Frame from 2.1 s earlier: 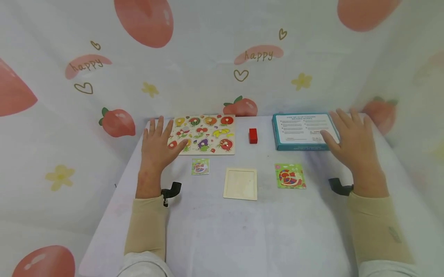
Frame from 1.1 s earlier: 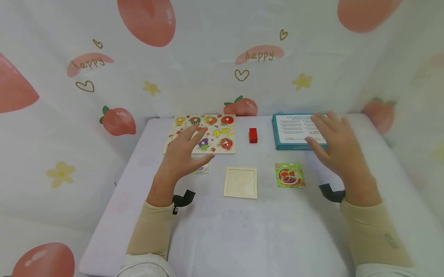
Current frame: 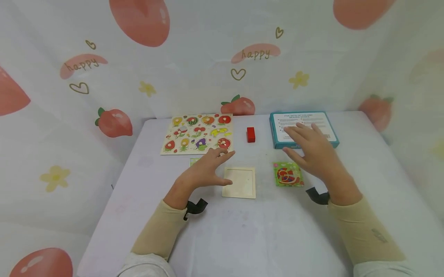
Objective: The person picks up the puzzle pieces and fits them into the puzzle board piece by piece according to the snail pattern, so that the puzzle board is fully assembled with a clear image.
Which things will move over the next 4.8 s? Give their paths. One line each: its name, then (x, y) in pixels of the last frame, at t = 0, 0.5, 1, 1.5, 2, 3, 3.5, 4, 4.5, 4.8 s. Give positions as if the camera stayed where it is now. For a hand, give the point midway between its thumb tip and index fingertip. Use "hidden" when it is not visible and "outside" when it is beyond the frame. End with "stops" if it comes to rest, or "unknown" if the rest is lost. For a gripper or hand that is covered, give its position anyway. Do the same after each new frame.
square wooden puzzle tray: (239, 183) (239, 183) (241, 181) (245, 178) stops
green corner puzzle piece with pink flower: (278, 166) (278, 166) (278, 166) (278, 166) (278, 165) (277, 165) (280, 156) (281, 152) (277, 145) (271, 143)
left hand: (231, 169) (227, 180) (227, 182) (231, 180) (231, 178) stops
right hand: (284, 141) (278, 148) (276, 154) (276, 162) (276, 166) (278, 168) (281, 160) (283, 155) (279, 148) (274, 144)

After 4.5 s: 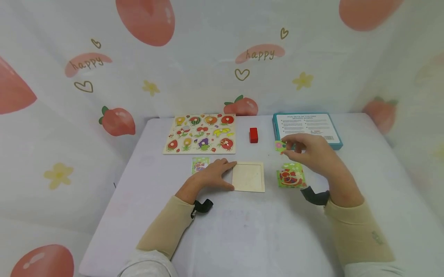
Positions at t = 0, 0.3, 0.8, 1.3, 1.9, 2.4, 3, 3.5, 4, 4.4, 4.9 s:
green corner puzzle piece with pink flower: (280, 146) (274, 144) (255, 148) (243, 155) (239, 165) stops
right hand: (282, 149) (278, 145) (257, 150) (243, 157) (239, 165) (240, 169) (240, 172) (241, 166) (249, 157) (257, 155) (277, 146)

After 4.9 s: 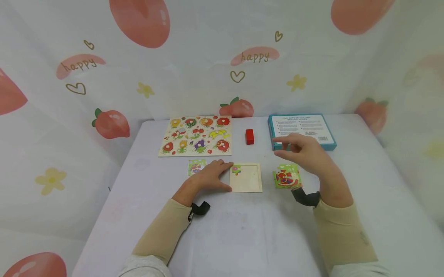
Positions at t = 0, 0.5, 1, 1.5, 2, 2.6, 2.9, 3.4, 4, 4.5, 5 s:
green edge puzzle piece with red tab: (285, 168) (285, 168) (285, 168) (284, 167) (284, 167) (284, 167) (283, 167) (284, 167) (287, 162) (288, 155) (284, 150)
right hand: (273, 148) (285, 153) (289, 162) (284, 169) (284, 169) (284, 170) (285, 171) (285, 172) (286, 164) (287, 158) (285, 153)

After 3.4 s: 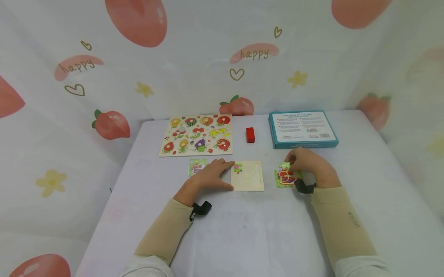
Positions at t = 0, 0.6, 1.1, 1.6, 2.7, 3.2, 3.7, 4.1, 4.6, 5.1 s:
green edge puzzle piece with red tab: (286, 165) (288, 160) (289, 153) (285, 149) (257, 152) (248, 157) (244, 164) (244, 168) stops
right hand: (286, 170) (288, 162) (289, 156) (286, 151) (257, 153) (248, 159) (244, 166) (245, 170) stops

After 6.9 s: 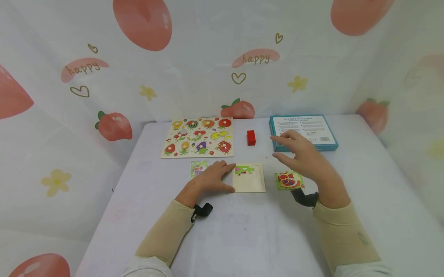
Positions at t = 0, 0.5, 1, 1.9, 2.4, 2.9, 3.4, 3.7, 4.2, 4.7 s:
light green corner puzzle piece: (296, 168) (296, 168) (296, 168) (296, 168) (296, 168) (295, 168) (295, 167) (296, 164) (302, 151) (306, 141)
right hand: (271, 148) (288, 141) (303, 142) (305, 160) (299, 168) (294, 171) (295, 170) (295, 165) (301, 152) (306, 142)

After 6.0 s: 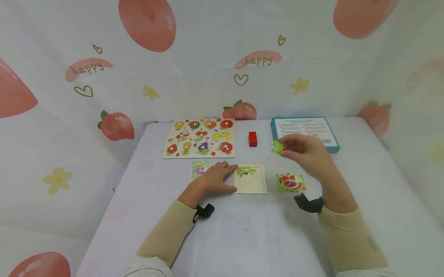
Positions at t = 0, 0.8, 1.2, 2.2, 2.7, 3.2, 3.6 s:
light green corner puzzle piece: (277, 147) (264, 156) (261, 162) (258, 169) stops
right hand: (279, 147) (264, 157) (261, 162) (258, 171) (258, 175) (259, 169) (267, 168)

